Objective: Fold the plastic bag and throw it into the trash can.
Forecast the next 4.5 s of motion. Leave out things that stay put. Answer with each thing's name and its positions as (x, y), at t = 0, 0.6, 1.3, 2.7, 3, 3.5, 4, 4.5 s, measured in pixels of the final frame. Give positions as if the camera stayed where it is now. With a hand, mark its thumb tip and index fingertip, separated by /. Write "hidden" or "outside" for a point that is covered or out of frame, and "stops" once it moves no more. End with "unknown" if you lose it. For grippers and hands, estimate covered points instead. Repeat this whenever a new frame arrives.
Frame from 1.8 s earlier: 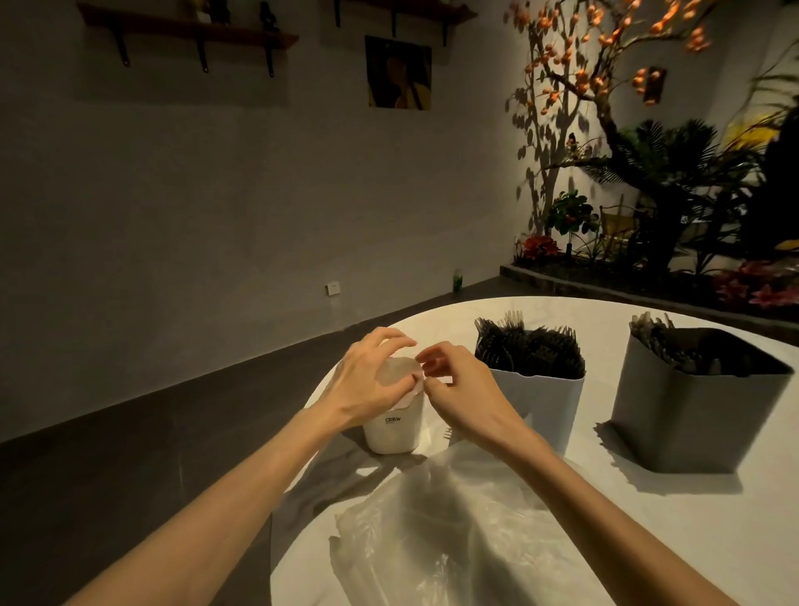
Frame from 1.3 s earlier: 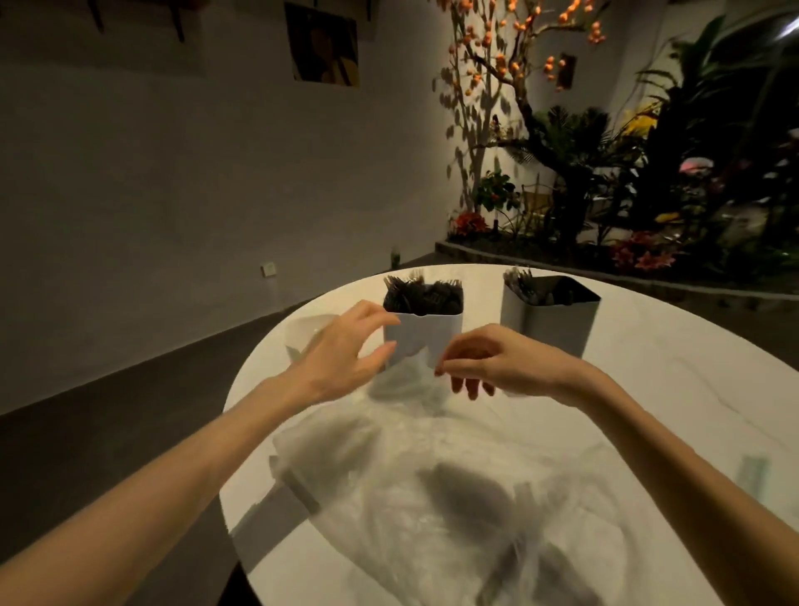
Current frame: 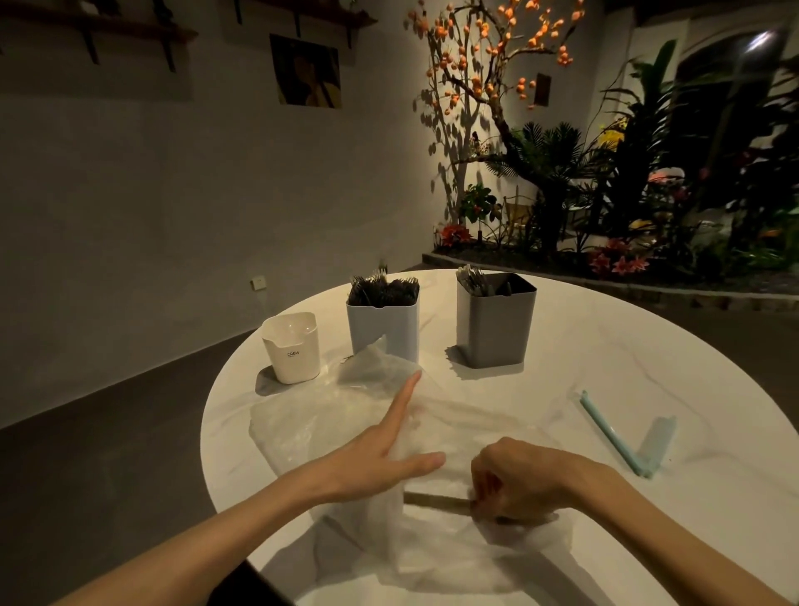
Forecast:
translucent plastic bag: (399, 469) (394, 442) (402, 387) (389, 467) (410, 472) (404, 467) (429, 457) (439, 407)
dark plastic knife: (459, 506) (504, 308) (498, 227) hidden hidden hidden hidden hidden
left hand: (446, 460)/(428, 371) (460, 468)/(449, 431) (474, 314)/(478, 311) (392, 422)/(378, 392) (360, 434)/(350, 403) (361, 425)/(359, 399) (326, 415)/(322, 405) (355, 338)/(373, 350)
right hand: (477, 509)/(477, 499) (545, 293)/(527, 299) (489, 207)/(489, 213) (405, 459)/(430, 425) (494, 447)/(502, 427) (447, 442)/(458, 431) (413, 497)/(408, 478) (477, 465)/(447, 441)

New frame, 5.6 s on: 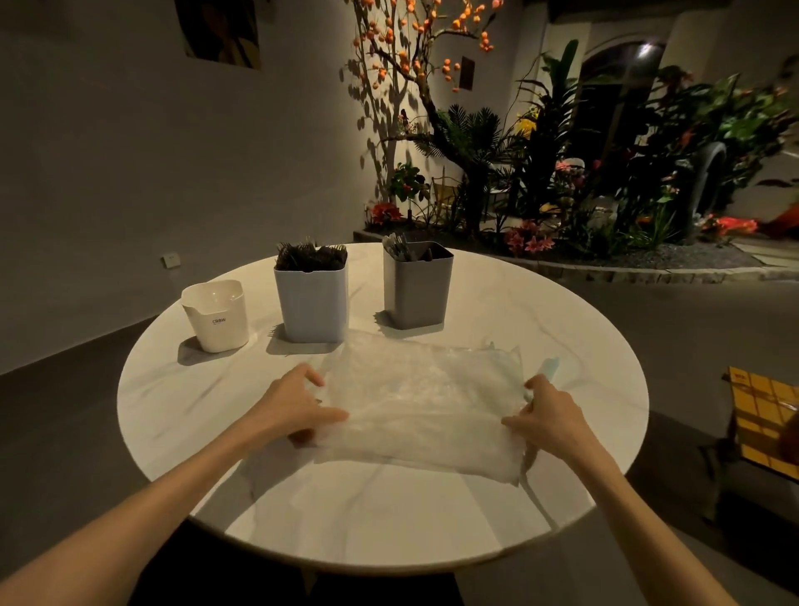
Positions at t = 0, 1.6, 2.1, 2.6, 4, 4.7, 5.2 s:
translucent plastic bag: (422, 406) (428, 395) (375, 365) (362, 400) (425, 408) (427, 410) (438, 413)
teal bag clip: (546, 374) (546, 374) (546, 374) (546, 374) (567, 361) (461, 348) (469, 389)
left hand: (350, 408)/(324, 391) (426, 373)/(423, 352) (361, 358)/(395, 356) (353, 332)/(356, 308) (440, 411)/(440, 389) (385, 349)/(377, 360) (444, 397)/(407, 390)
right hand: (503, 418)/(520, 396) (480, 380)/(502, 351) (368, 335)/(391, 317) (345, 406)/(364, 370) (525, 381)/(523, 362) (452, 368)/(455, 367) (439, 405)/(439, 397)

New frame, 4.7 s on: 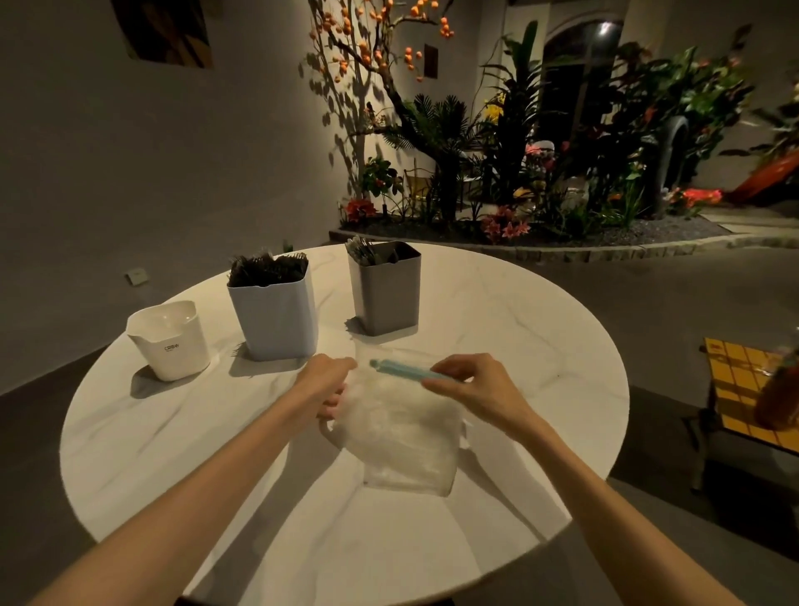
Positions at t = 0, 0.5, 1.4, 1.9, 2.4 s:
translucent plastic bag: (402, 422) (414, 426) (586, 429) outside outside
teal bag clip: (415, 372) (432, 414) hidden hidden hidden
left hand: (353, 362)/(346, 373) (417, 409)/(380, 403) (557, 419)/(556, 406) outside/(724, 576) outside
right hand: (423, 378)/(428, 375) (413, 417)/(413, 408) (670, 430)/(629, 441) outside outside

